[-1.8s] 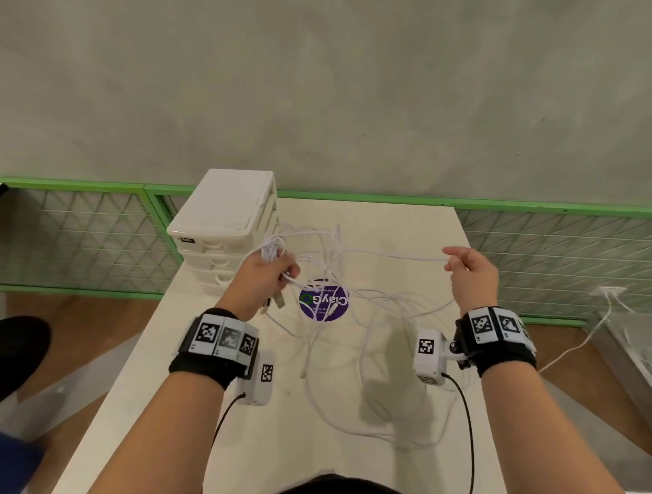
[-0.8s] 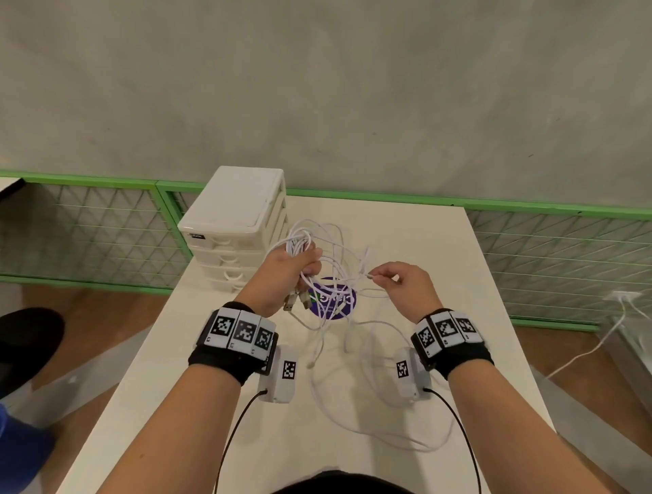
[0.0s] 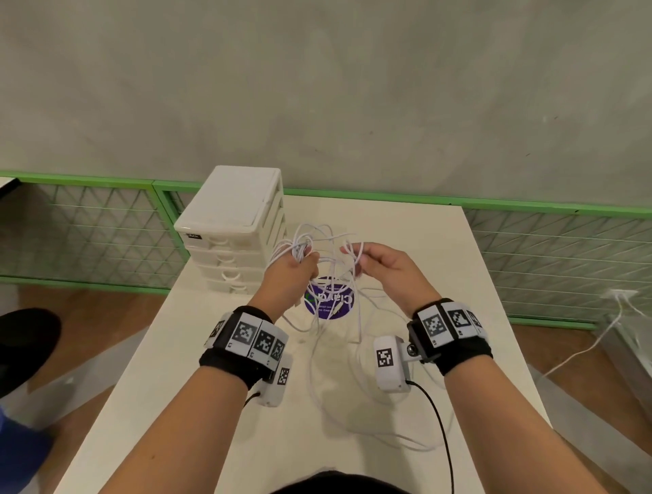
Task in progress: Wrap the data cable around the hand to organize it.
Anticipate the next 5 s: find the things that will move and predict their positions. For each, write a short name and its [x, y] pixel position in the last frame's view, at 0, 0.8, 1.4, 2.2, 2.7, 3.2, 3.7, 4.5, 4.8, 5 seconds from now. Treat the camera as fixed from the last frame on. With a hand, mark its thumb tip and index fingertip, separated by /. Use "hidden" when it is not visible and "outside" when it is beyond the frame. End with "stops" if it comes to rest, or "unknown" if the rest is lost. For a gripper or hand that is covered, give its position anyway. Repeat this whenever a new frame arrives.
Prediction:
tangled white data cable: [326, 260] [323, 263] [307, 255] [316, 260] [301, 255] [313, 248] [305, 243] [302, 249] [319, 253] [310, 257]
left hand: [314, 252]/[313, 275] [310, 240]/[306, 254] [285, 235]/[277, 243] [302, 234]/[294, 241] [278, 231]/[266, 235] [294, 224]/[284, 229] [282, 216]/[274, 223] [280, 223]/[273, 228] [301, 229]/[290, 231] [289, 232]/[281, 237]
right hand: [360, 258]/[343, 250] [378, 263]/[379, 233] [408, 241]/[403, 247] [365, 267]/[357, 260] [442, 269]/[438, 269] [380, 253]/[371, 250] [440, 283]/[451, 256] [435, 282]/[443, 257] [352, 265]/[346, 242] [384, 259]/[373, 255]

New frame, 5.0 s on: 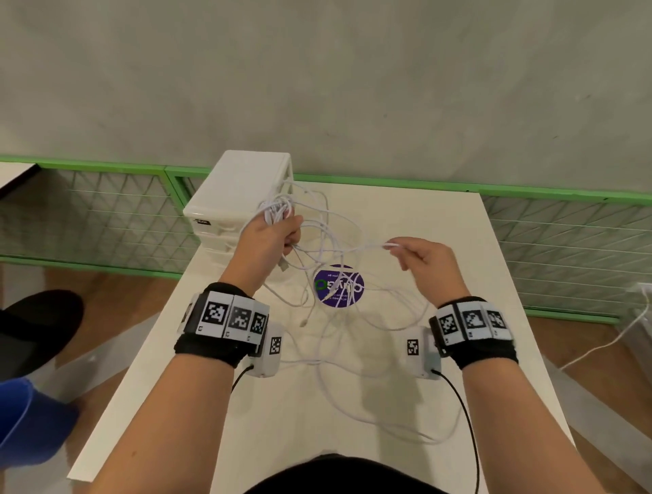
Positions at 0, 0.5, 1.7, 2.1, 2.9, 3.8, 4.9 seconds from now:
tangled white data cable: [318, 244] [284, 239] [327, 244] [343, 249] [344, 298] [351, 258] [384, 215]
left hand: [296, 219]/[287, 224] [254, 215]/[241, 220] [314, 212]/[321, 230] [320, 232]/[324, 267] [347, 306]/[331, 307] [357, 227]/[337, 248] [393, 216]/[382, 235]
right hand: [395, 248]/[384, 244] [498, 285]/[495, 278] [359, 247]/[360, 226] [384, 236]/[382, 222] [335, 278]/[330, 279] [347, 262]/[342, 244] [409, 247]/[406, 223]

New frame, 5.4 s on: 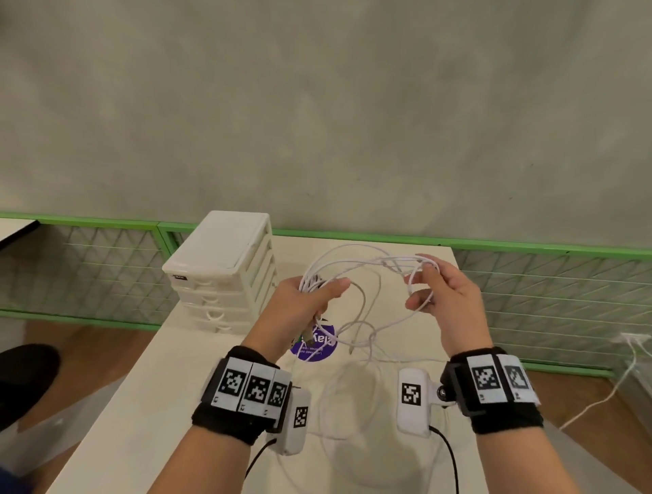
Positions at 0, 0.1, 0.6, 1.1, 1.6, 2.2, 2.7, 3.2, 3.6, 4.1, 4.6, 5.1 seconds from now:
tangled white data cable: [357, 280] [357, 283] [314, 275] [310, 287] [330, 306] [298, 297] [287, 304] [302, 312] [316, 356] [328, 345] [313, 348] [313, 333]
left hand: [342, 278]/[334, 297] [342, 282]/[328, 301] [269, 251]/[246, 276] [266, 251]/[242, 273] [303, 264]/[291, 285] [294, 269]/[281, 285] [229, 274]/[224, 289] [307, 298]/[306, 310] [301, 353]/[294, 362] [327, 324]/[311, 335] [306, 332]/[295, 347] [320, 315]/[310, 330]
right hand: [427, 266]/[414, 256] [426, 262]/[415, 252] [432, 301]/[439, 297] [438, 295]/[427, 312] [366, 305]/[365, 315] [323, 347]/[319, 298] [317, 335]/[308, 310] [311, 291]/[310, 294] [438, 235]/[435, 231] [329, 318]/[323, 311] [422, 266]/[416, 260] [334, 313]/[332, 283]

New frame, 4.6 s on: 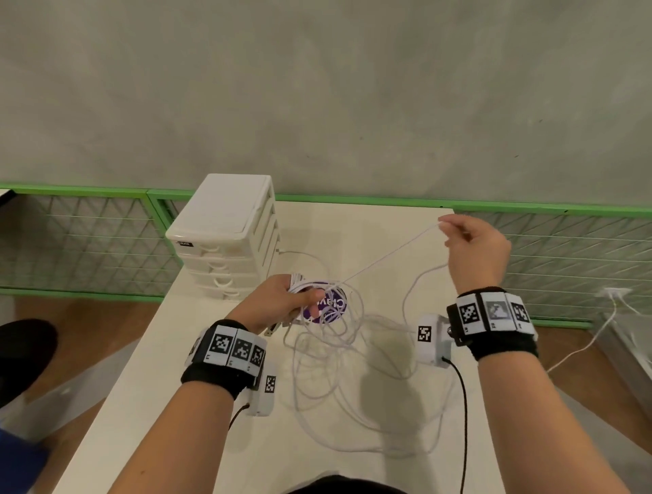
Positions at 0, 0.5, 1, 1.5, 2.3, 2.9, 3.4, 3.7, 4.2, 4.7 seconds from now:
tangled white data cable: [334, 309] [336, 293] [321, 291] [342, 297] [341, 297] [324, 315] [319, 291] [316, 306] [322, 328] [338, 299]
left hand: [327, 294]/[317, 308] [342, 276]/[333, 291] [316, 261]/[310, 286] [343, 286]/[334, 304] [340, 285]/[327, 295] [305, 286]/[297, 314] [302, 260]/[296, 285] [302, 282]/[291, 304] [307, 323]/[305, 330] [340, 274]/[332, 291]
right hand: [443, 223]/[437, 218] [355, 274]/[351, 243] [367, 279]/[375, 251] [354, 266]/[355, 267] [347, 271]/[342, 267] [435, 270]/[426, 234] [323, 331]/[324, 347] [309, 346]/[307, 351] [422, 228]/[414, 226] [347, 268]/[341, 264]

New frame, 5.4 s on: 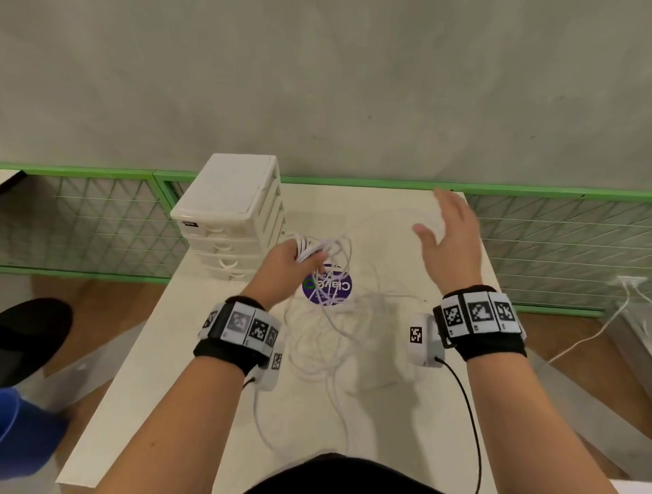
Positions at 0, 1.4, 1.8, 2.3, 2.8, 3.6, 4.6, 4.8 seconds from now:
tangled white data cable: [328, 277] [338, 271] [325, 276] [325, 248] [330, 226] [351, 230] [333, 221] [335, 220]
left hand: [322, 251]/[314, 267] [332, 252]/[336, 267] [307, 242]/[299, 256] [322, 215]/[292, 232] [276, 174]/[271, 205] [341, 223]/[341, 233] [327, 220]/[337, 230] [331, 221]/[339, 233]
right hand: [417, 223]/[432, 193] [355, 242]/[347, 239] [423, 262]/[436, 228] [331, 236]/[328, 242] [364, 241]/[366, 245] [390, 223]/[382, 222] [370, 225]/[373, 212] [383, 232]/[392, 215]

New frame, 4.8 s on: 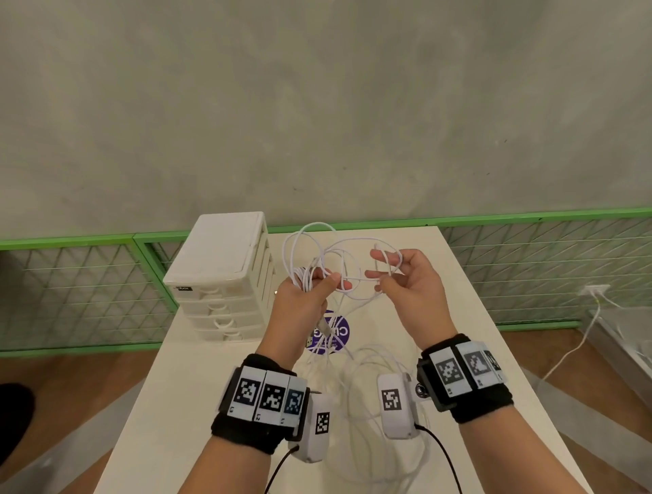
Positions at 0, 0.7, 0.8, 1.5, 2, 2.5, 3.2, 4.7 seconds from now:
tangled white data cable: [336, 273] [336, 299] [334, 303] [308, 316] [314, 322] [321, 326] [305, 323] [308, 306]
left hand: [333, 274]/[342, 286] [330, 292]/[329, 309] [320, 288]/[324, 308] [277, 303]/[278, 315] [273, 312]/[269, 323] [303, 302]/[305, 317] [280, 288]/[284, 306] [292, 275]/[297, 295]
right hand: [382, 279]/[389, 263] [385, 301]/[378, 294] [385, 301]/[388, 294] [389, 279]/[371, 286] [430, 285]/[415, 285] [355, 319]/[352, 289] [425, 313]/[426, 298] [346, 315]/[340, 270]

